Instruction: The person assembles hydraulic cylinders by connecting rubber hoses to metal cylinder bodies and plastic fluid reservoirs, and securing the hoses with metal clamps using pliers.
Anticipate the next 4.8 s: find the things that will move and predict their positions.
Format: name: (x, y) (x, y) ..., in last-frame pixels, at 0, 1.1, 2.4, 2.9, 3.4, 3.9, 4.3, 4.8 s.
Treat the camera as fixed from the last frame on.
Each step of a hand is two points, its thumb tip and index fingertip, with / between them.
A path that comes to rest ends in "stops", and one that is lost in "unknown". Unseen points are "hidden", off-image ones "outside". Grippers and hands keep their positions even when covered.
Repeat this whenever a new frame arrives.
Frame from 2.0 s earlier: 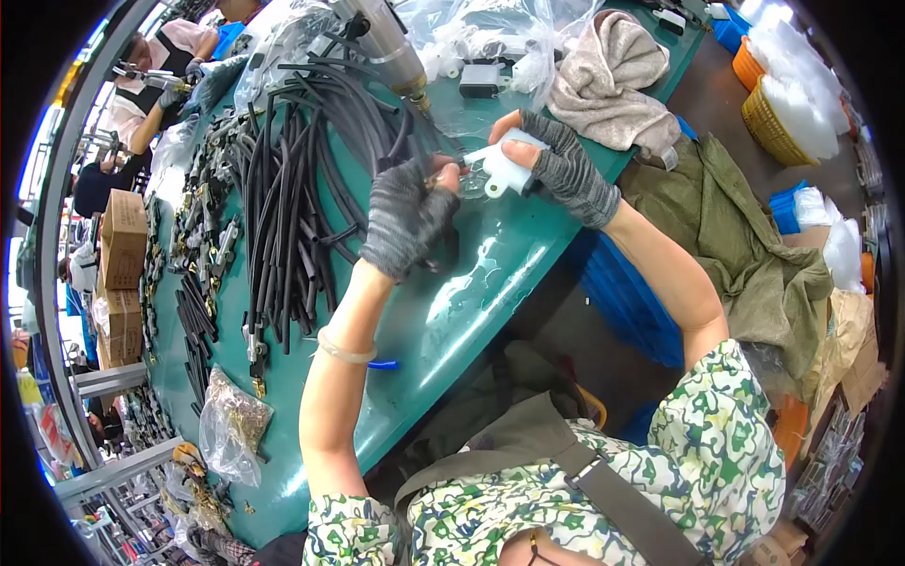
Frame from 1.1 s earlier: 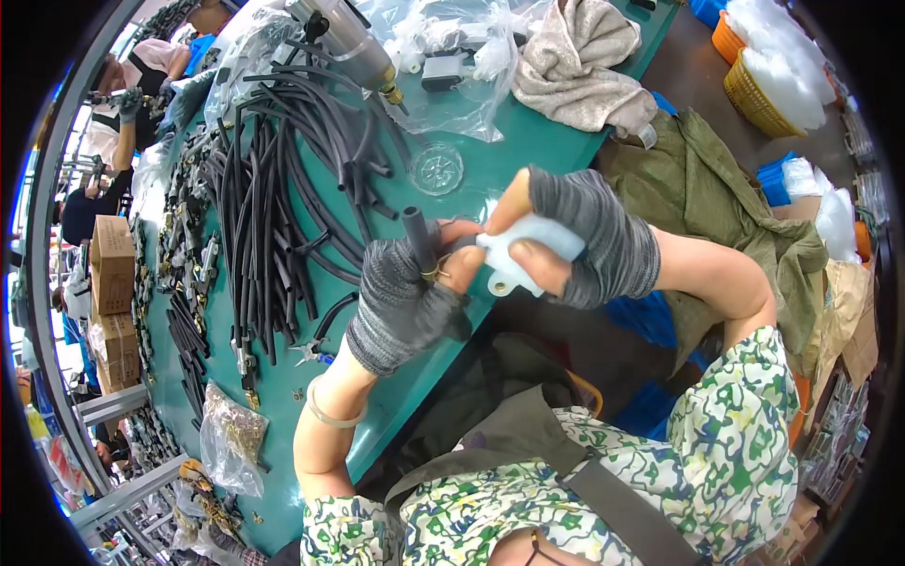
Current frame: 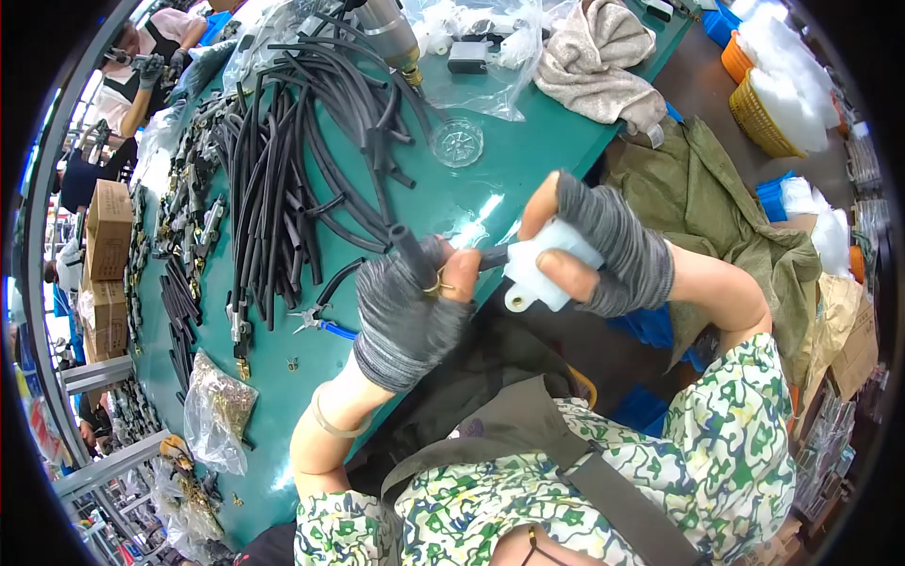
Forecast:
white plastic fluid reservoir: (549, 263) (498, 228) (315, 179) stops
black rubber hose: (421, 269) (422, 237) (252, 371) (308, 312) (319, 285) (328, 274) (334, 267) (338, 267)
metal cylinder body with brass clevis: (240, 337) (240, 337) (121, 335) (499, 99) (485, 95) (518, 106) stops
brass spring clamp: (437, 284) (430, 252) hidden hidden hidden hidden hidden hidden
left hand: (474, 252)/(459, 270) (440, 238)/(416, 223) (221, 367)/(254, 346) (390, 236)/(410, 252) (446, 194)/(454, 193) (463, 170)/(474, 166) (467, 162)/(473, 160) (464, 167)/(468, 159)
right hand: (545, 264)/(530, 232) (486, 218)/(485, 205) (128, 330)/(109, 308) (486, 108)/(496, 68) (467, 107)/(489, 74) (507, 87)/(510, 83) (504, 91)/(511, 81) (498, 106)/(503, 101)

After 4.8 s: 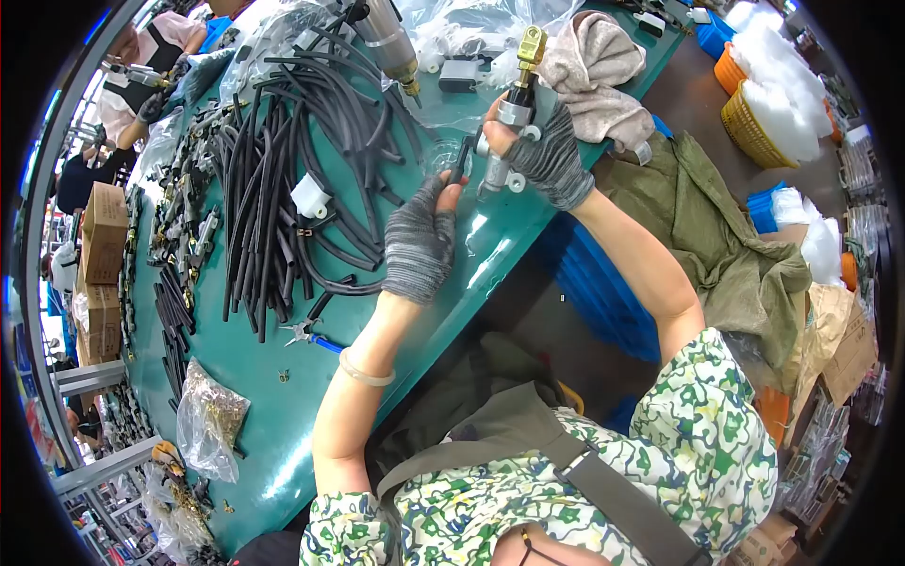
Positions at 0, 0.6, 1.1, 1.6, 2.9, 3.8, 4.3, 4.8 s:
white plastic fluid reservoir: (311, 197) (311, 197) (311, 197) (311, 197) (311, 212) (183, 352) (190, 371) (210, 350)
black rubber hose: (328, 284) (325, 286) (322, 287) (325, 290) (326, 367) (287, 332) (301, 346) (331, 354)
metal cylinder body with brass clevis: (508, 130) (491, 141) (495, 145) (481, 160) (256, 320) (221, 387) (229, 402) (246, 390)
blue-handled pliers: (310, 334) (310, 334) (310, 334) (310, 334) (310, 334) (310, 334) (288, 270) (265, 313)
brass spring clamp: (305, 232) (305, 232) (305, 232) (305, 232) hidden (214, 304) (227, 318) (263, 295)
brass spring clamp: hidden hidden hidden (420, 218) (314, 329) (262, 381) (267, 402) (286, 397)
left hand: (450, 189)/(454, 180) (441, 189)/(453, 190) (418, 190)/(421, 181) (412, 216)/(419, 245) (228, 286)/(237, 258) (162, 364)/(178, 334) (172, 389)/(186, 340) (187, 364)/(210, 313)
right hand: (482, 131)/(488, 125) (465, 144)/(469, 136) (470, 139)/(476, 126) (455, 149)/(463, 137) (329, 235)/(322, 195) (353, 360)/(314, 293) (346, 304)/(284, 244) (324, 307)/(264, 279)

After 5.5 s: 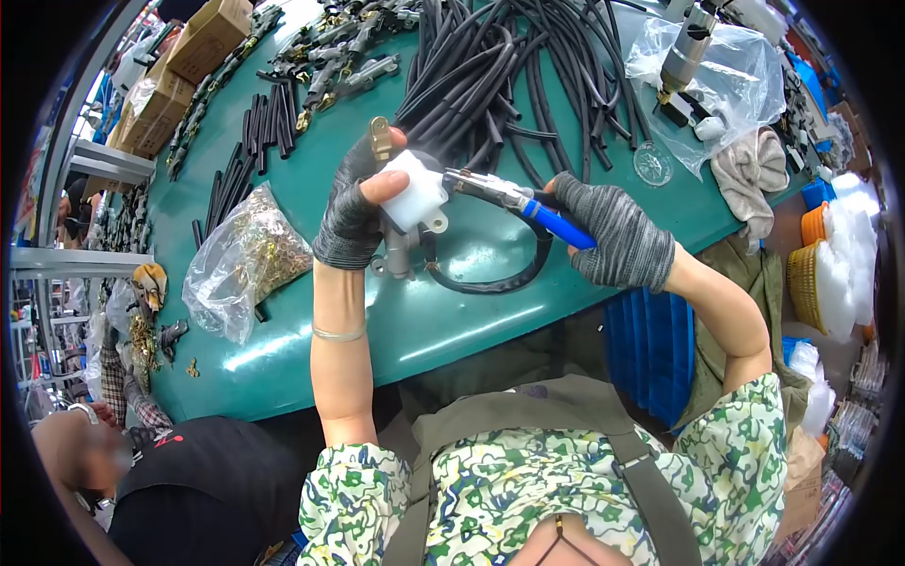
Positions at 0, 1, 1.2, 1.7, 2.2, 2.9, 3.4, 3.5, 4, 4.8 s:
white plastic fluid reservoir: (413, 192) (363, 163) (367, 175) (382, 184) (330, 190) (503, 171) hidden hidden hidden hidden
black rubber hose: (537, 263) (527, 117) (534, 118) (551, 116) (442, 82) (669, 204) hidden hidden hidden hidden
metal cylinder body with brass clevis: (397, 248) (405, 228) (411, 241) (430, 245) (386, 238) (531, 251) hidden hidden hidden hidden
blue-handled pliers: (523, 204) (512, 243) (518, 249) (517, 242) (519, 250) (516, 68) stops
brass spring clamp: (450, 174) (369, 126) (381, 132) (397, 138) (342, 149) hidden hidden hidden hidden hidden
brass spring clamp: (431, 265) (467, 224) (463, 228) (465, 217) (422, 204) (575, 243) hidden hidden hidden hidden
left hand: (394, 178)/(401, 138) (325, 167)/(365, 146) (327, 177)/(367, 153) (348, 189)/(356, 154) (296, 195)/(321, 164) (491, 158)/(522, 151) unknown
right hand: (584, 237)/(552, 202) (549, 285)/(548, 222) (545, 292)/(536, 245) (542, 289)/(526, 252) (549, 321)/(544, 238) (668, 235)/(660, 201) unknown

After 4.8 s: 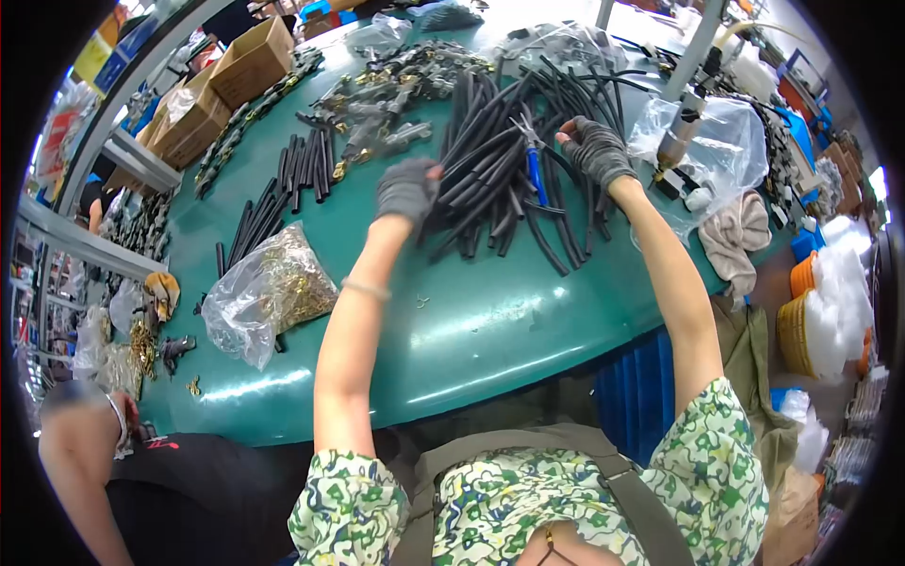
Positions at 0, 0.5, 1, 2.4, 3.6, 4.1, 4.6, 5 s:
black rubber hose: hidden (523, 141) (432, 228) (276, 398) (305, 264) (305, 257) (336, 154) (275, 208)
clear plastic bag of brass clamps: (267, 294) (267, 294) (267, 294) (288, 290) (341, 253) (327, 249) (317, 226) (349, 216)
left hand: (438, 173)/(432, 170) (433, 195)/(436, 176) (309, 205)/(326, 203) (247, 311)/(244, 311) (310, 261)/(304, 256) (313, 267)/(306, 258) (351, 179)/(339, 175) (299, 238)/(258, 201)
right hand: (560, 137)/(569, 132) (511, 109)/(499, 131) (533, 180)/(506, 201) (292, 315)/(299, 298) (297, 292)/(295, 257) (307, 286)/(299, 248) (315, 219)/(319, 194) (311, 197)/(312, 182)

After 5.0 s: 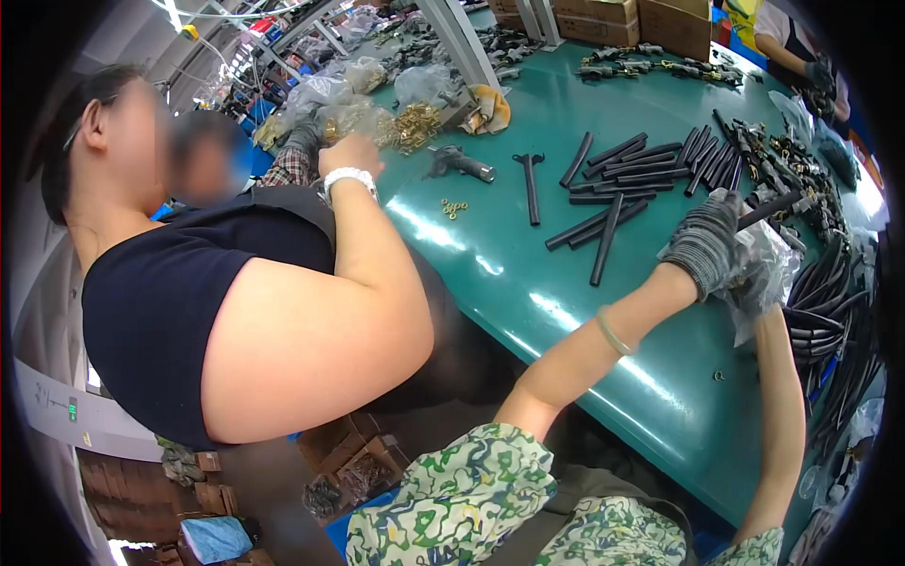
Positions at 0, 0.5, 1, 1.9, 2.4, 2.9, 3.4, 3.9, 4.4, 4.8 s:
black rubber hose: (749, 218) (643, 267) (641, 262) (631, 236) (620, 261) (730, 334) (727, 354) (748, 433) (746, 427) (731, 454)
blue-handled pliers: (835, 361) (835, 361) (835, 361) (835, 361) (835, 361) (834, 357) (842, 447) (816, 462) (812, 479) (814, 480)
clear plastic bag of brass clamps: (749, 269) (740, 256) (747, 255) (736, 252) (721, 240) (745, 264) stops
handful of brass clamps: hidden hidden (789, 313) (726, 343) (735, 367) stops
left hand: (745, 261)/(741, 193) (709, 264)/(708, 217) (706, 233)/(711, 202) (710, 206)/(708, 177) (697, 249)/(698, 232) (763, 335)/(740, 346) (690, 238)/(703, 287) (739, 347)/(712, 374) (699, 309)/(713, 328) (736, 384)/(735, 408)
right hand: (743, 223)/(739, 205) (745, 245)/(742, 231) (790, 278)/(779, 269) (718, 358)/(735, 327) (774, 383)/(774, 371) (815, 369)/(843, 367) (835, 434)/(839, 426) (802, 444)/(809, 445) (813, 461)/(818, 453) (797, 464)/(804, 463)

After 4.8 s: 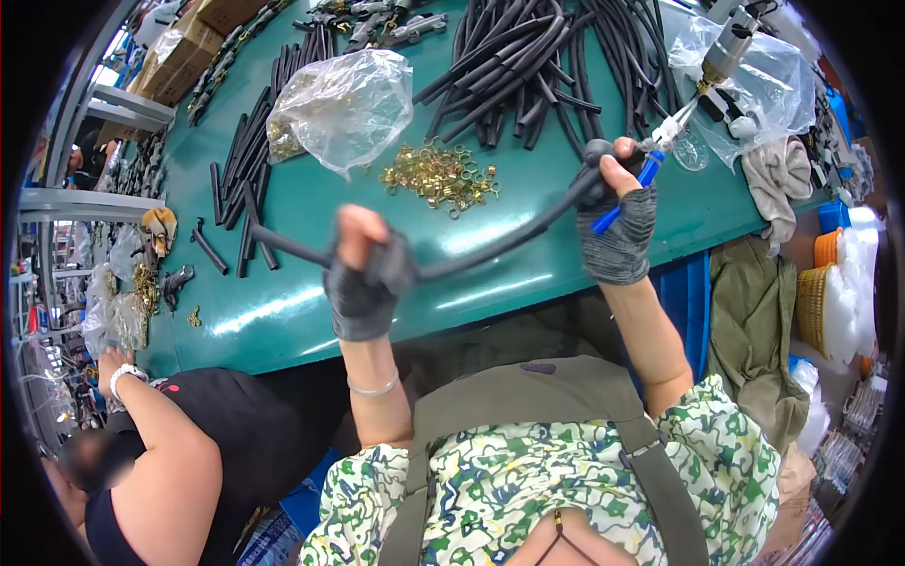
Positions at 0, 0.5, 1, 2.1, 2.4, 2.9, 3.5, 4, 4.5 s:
black rubber hose: (452, 266) (480, 277) (372, 178) (396, 202) (377, 201) (410, 240) (393, 238) (347, 157) (380, 234)
blue-handled pliers: (656, 149) (566, 243) (574, 191) (511, 235) (544, 236) (541, 266) (533, 284) (547, 247) (506, 248)
brass spring clamp: hidden hidden hidden (456, 204) (491, 173) (477, 236) (403, 180) (363, 152) (357, 149)
left hand: (346, 223)/(377, 237) (513, 283)/(506, 218) (389, 192)/(377, 188) (428, 206)/(436, 199) (407, 186)/(413, 177) (434, 223)/(435, 188) (429, 226)/(417, 199) (371, 168)/(358, 161) (391, 189)/(404, 164)
right hand: (604, 163)/(618, 151) (488, 248)/(517, 214) (528, 218)/(554, 178) (527, 275)/(519, 219) (546, 275)/(536, 248) (562, 314)/(550, 302) (563, 344)/(528, 315) (556, 304)/(532, 271) (519, 309)/(514, 236)

